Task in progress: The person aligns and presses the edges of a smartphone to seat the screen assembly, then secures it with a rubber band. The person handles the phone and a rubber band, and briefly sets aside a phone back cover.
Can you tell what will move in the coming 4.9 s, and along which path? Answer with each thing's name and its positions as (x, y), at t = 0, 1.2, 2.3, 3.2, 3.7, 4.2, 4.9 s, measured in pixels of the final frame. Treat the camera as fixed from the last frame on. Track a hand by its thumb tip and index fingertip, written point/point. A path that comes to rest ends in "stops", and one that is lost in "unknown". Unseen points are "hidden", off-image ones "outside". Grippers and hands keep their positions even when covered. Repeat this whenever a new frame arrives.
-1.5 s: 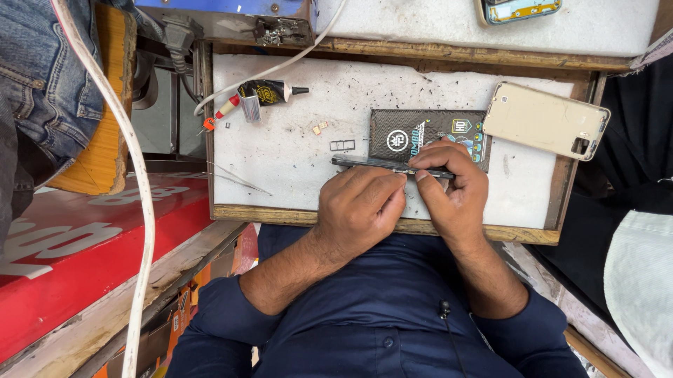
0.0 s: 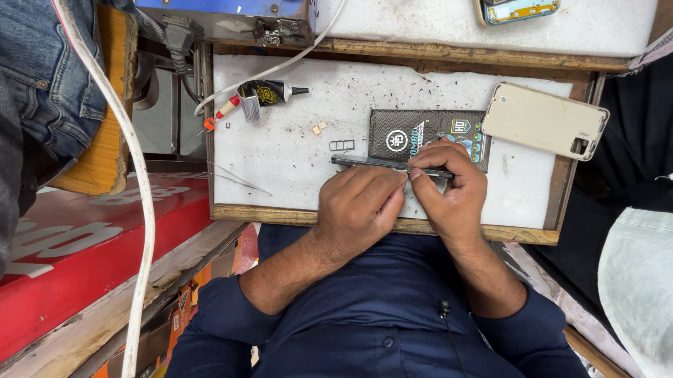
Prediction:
smartphone with printed screen film: (392, 166) (395, 167) (411, 177) (404, 175) (403, 195) (392, 171) (413, 129)
cream phone back cover: (546, 121) (546, 121) (541, 121) (450, 120) (428, 136) stops
left hand: (397, 185)/(400, 178) (377, 162)/(380, 148) (508, 111)/(531, 80) (410, 107)/(429, 93) (394, 182)/(411, 157) (380, 208)/(398, 144) (394, 169)/(404, 83)
right hand: (414, 171)/(417, 166) (409, 178)/(417, 165) (429, 183)/(433, 173) (426, 184)/(431, 174) (437, 197)/(440, 190) (422, 183)/(414, 181) (483, 165)/(494, 142)

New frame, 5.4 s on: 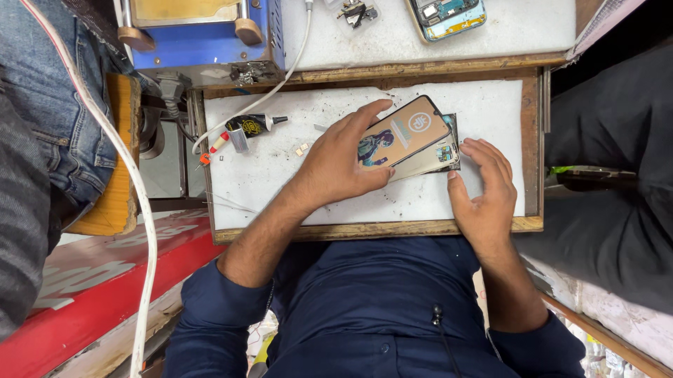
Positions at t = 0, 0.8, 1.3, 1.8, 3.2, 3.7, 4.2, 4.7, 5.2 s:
smartphone with printed screen film: (400, 136) (407, 152) (411, 151) (411, 152) (392, 222) (402, 276) (403, 277) (404, 279) (393, 277)
cream phone back cover: (423, 161) (417, 173) hidden hidden hidden (404, 270) (405, 268) (403, 275) (392, 269)
left hand: (389, 175)/(387, 100) (394, 184)/(414, 121) (397, 187)/(417, 132) (398, 192)/(419, 142) (373, 236)/(374, 216) (386, 286)/(383, 272) (390, 284)/(386, 273) (395, 290)/(383, 280) (378, 281)/(373, 268)
right hand: (453, 174)/(464, 150) (436, 180)/(465, 140) (432, 177)/(461, 140) (429, 177)/(458, 142) (426, 220)/(413, 202) (417, 282)/(405, 269) (418, 283)/(407, 267) (407, 288)/(399, 270) (403, 283)/(393, 264)

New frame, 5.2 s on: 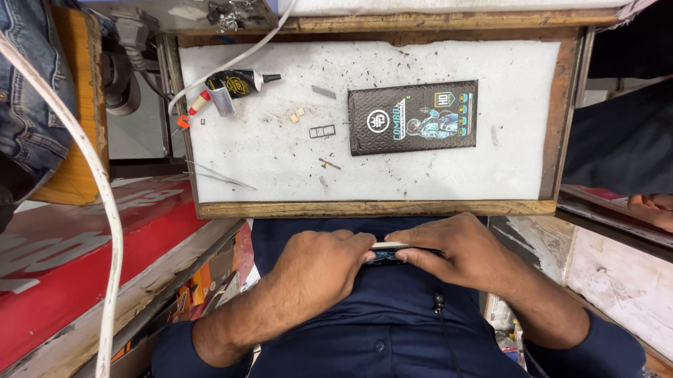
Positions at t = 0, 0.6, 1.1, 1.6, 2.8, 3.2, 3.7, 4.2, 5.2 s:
smartphone with printed screen film: (389, 253) (376, 110) (375, 122) (382, 122) (393, 123) (395, 128) (398, 120) (399, 123) (403, 120)
left hand: (374, 257)/(369, 243) (341, 131)/(353, 115) (378, 178)/(338, 91) (385, 180)/(339, 79) (390, 184)/(354, 74) (392, 188)/(359, 78) (399, 173)/(360, 102) (397, 174)/(372, 109) (398, 171)/(372, 102)
right hand: (400, 260)/(390, 240) (429, 118)/(398, 97) (381, 153)/(380, 161) (416, 141)/(393, 145) (424, 149)/(402, 141) (426, 149)/(405, 147) (423, 144)/(413, 137) (425, 148)/(418, 143) (429, 146)/(418, 139)

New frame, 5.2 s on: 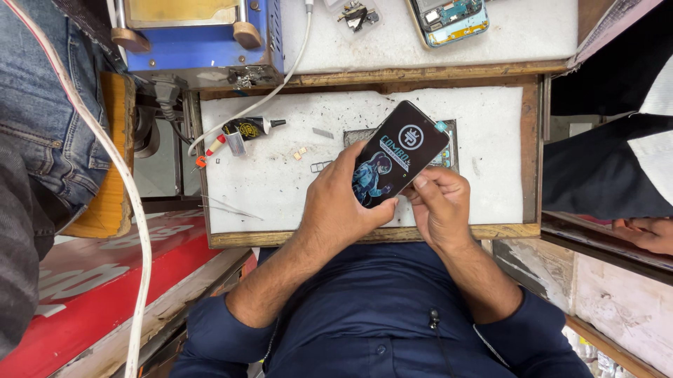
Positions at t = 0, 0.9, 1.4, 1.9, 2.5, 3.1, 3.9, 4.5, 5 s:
smartphone with printed screen film: (395, 156) (412, 167) (392, 163) (394, 164) (400, 166) (405, 152) (403, 177) stops
left hand: (393, 202)/(367, 142) (379, 216)/(379, 188) (408, 213)/(366, 138) (407, 219)/(372, 153) (407, 218)/(379, 149) (392, 196)/(355, 134) (376, 171)/(369, 126) (380, 161)/(377, 113) (372, 211)/(371, 183)
right hand: (421, 179)/(411, 173) (431, 174)/(423, 148) (413, 180)/(408, 157) (425, 181)/(411, 163) (427, 183)/(414, 166) (456, 152)/(405, 130) (438, 163)/(387, 158) (438, 157)/(395, 150) (442, 165)/(388, 156)

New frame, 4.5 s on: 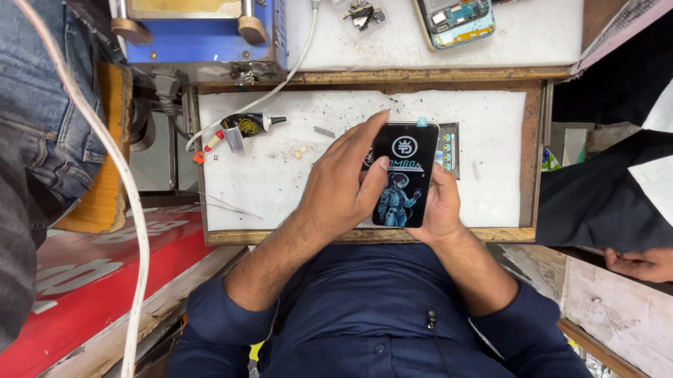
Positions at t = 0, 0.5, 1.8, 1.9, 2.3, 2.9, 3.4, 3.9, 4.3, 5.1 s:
smartphone with printed screen film: (403, 175) (403, 180) (417, 177) (416, 174) (426, 184) (426, 199) (426, 194) (402, 198) (405, 209) (409, 221)
left hand: (381, 162)/(379, 113) (371, 212)/(372, 183) (405, 225)/(392, 176) (409, 228)/(374, 163) (397, 226)/(372, 171) (370, 230)/(362, 179) (373, 227)/(381, 207) (345, 199)/(408, 186) (357, 208)/(413, 201) (379, 235)/(381, 216)
right hand: (438, 159)/(395, 151) (442, 168)/(388, 156) (456, 172)/(406, 153) (452, 173)/(408, 150) (443, 190)/(460, 153) (468, 191)/(473, 162) (467, 178)/(474, 152) (470, 174)/(445, 141) (431, 191)/(433, 163) (434, 216)/(442, 191)

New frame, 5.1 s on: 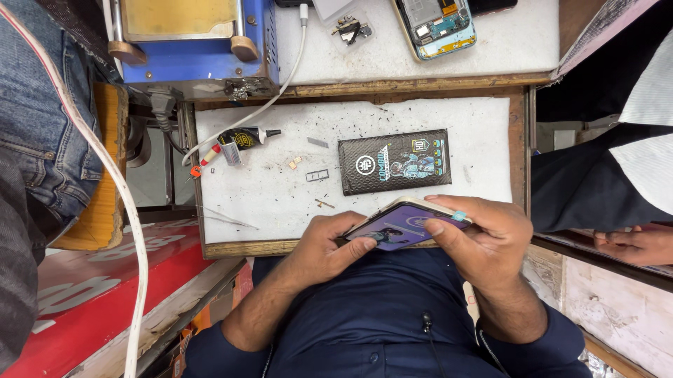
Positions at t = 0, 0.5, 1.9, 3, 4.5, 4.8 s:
smartphone with printed screen film: (403, 227) (350, 220) (304, 224) (304, 227) (336, 253) (350, 227)
cream phone back cover: (401, 203) (349, 206) hidden hidden (337, 245) (353, 207)
yellow rubber band: hidden hidden hidden hidden (362, 182) (362, 196)
left hand: (374, 242)/(376, 223) (347, 218)/(343, 201) (293, 206)/(293, 195) (296, 203)/(296, 194) (320, 235)/(328, 224) (342, 215)/(348, 204)
right hand: (427, 221)/(433, 196) (378, 206)/(368, 189) (346, 136)/(340, 121) (337, 115)/(327, 106) (366, 186)/(365, 180) (374, 198)/(373, 190)

